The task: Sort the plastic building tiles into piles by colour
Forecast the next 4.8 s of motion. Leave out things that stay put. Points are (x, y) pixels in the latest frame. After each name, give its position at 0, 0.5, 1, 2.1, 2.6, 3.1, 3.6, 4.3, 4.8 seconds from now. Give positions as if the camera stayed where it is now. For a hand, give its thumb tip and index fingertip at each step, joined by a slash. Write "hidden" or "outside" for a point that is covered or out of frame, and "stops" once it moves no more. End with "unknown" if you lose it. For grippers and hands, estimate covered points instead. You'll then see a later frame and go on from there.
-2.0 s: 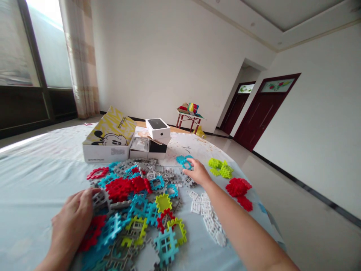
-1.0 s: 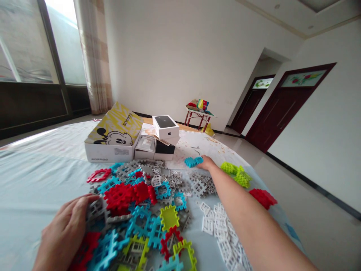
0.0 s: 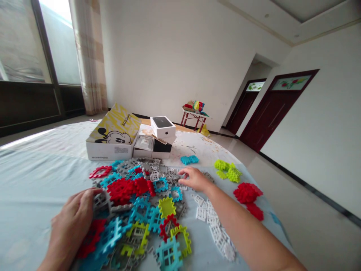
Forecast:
blue ring tile: (177, 193) (176, 188) (181, 192) (192, 159) hidden hidden hidden hidden hidden
right hand: (180, 182)/(178, 175) (179, 191)/(175, 191) (180, 203)/(180, 185) (195, 160)/(196, 153) (167, 192)/(161, 186) (170, 181)/(166, 180) (166, 193)/(169, 180) (164, 198)/(165, 179) (168, 193)/(167, 176)

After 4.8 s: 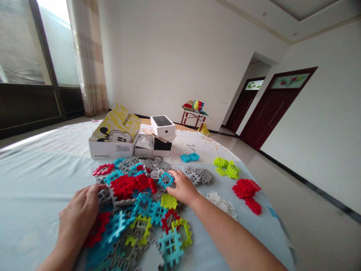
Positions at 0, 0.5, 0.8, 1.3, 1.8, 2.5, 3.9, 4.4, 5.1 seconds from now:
blue ring tile: (166, 180) (185, 157) (187, 157) hidden hidden hidden hidden hidden hidden
grey lattice tile: hidden hidden hidden (168, 185) (169, 187) (199, 169) hidden hidden hidden
white window tile: (181, 190) (181, 190) (181, 190) (181, 190) (181, 190) (181, 190) (176, 193) (216, 191) hidden
right hand: (169, 189)/(167, 173) (185, 162)/(187, 154) (188, 155)/(190, 150) (170, 189)/(166, 183) (169, 193)/(165, 194) (207, 167)/(204, 162) (177, 200)/(170, 197) (218, 186)/(212, 182) (234, 186)/(229, 183)

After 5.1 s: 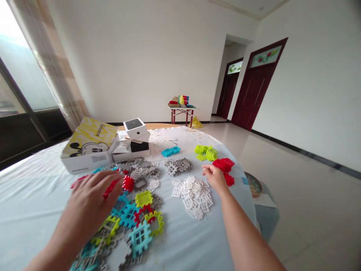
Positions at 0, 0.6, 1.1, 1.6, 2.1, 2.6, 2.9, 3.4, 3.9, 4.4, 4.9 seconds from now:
white rounded lattice tile: (153, 184) (157, 182) (177, 182) hidden hidden hidden hidden hidden hidden hidden hidden
white lattice tile: hidden hidden hidden hidden (153, 186) (150, 185) (175, 189) hidden hidden hidden hidden
left hand: (123, 186)/(125, 180) (157, 183)/(153, 186) (175, 177)/(166, 186) (156, 177)/(154, 180) (154, 187)/(151, 187) (152, 184)/(153, 186) (175, 188)/(174, 188) (154, 177)/(151, 181) (152, 170)/(149, 181) (163, 183)/(157, 183) (167, 178)/(167, 183)
right hand: (206, 169)/(203, 167) (204, 169)/(201, 168) (204, 170)/(200, 168) (203, 171)/(200, 169) (202, 171)/(199, 170) (202, 172)/(199, 171) (203, 172)/(199, 171) (201, 171)/(203, 173) (205, 170)/(207, 177) (204, 168)/(204, 172) (208, 168)/(210, 175)

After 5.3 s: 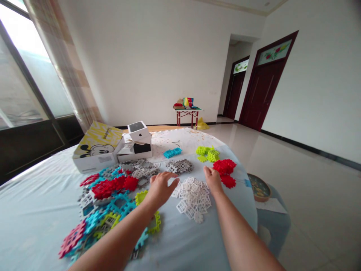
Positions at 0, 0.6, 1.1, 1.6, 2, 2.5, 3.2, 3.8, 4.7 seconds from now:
small grey tile: hidden (142, 173) (146, 160) (171, 156) hidden hidden hidden hidden hidden
solid grey gear tile: hidden hidden hidden hidden hidden hidden (138, 180) (156, 166) (176, 173)
left hand: (177, 179)/(177, 178) (143, 177)/(144, 176) (144, 165)/(144, 166) (171, 155)/(170, 155) (161, 172)/(161, 165) (150, 178)/(151, 171) (141, 183)/(142, 178) (153, 162)/(152, 166) (140, 176)/(141, 176)
right hand: (205, 167)/(207, 176) (201, 168)/(206, 177) (200, 168)/(206, 177) (201, 168)/(206, 177) (200, 168)/(204, 177) stops

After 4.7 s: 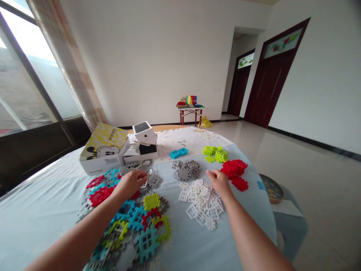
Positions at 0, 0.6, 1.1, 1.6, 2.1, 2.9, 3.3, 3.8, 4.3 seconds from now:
grey gear tile: (154, 181) (154, 178) (173, 163) hidden hidden hidden hidden hidden hidden
white window tile: hidden hidden hidden (144, 187) (143, 185) (184, 184) hidden hidden hidden
small white tile: hidden hidden hidden hidden hidden hidden hidden (137, 178) (160, 185)
left hand: (147, 178)/(147, 177) (156, 181)/(152, 172) (174, 166)/(169, 162) (153, 164)/(151, 167) (143, 188)/(146, 184) (186, 187)/(184, 182) (141, 176)/(140, 176) (136, 182)/(135, 178) (162, 183)/(159, 185)

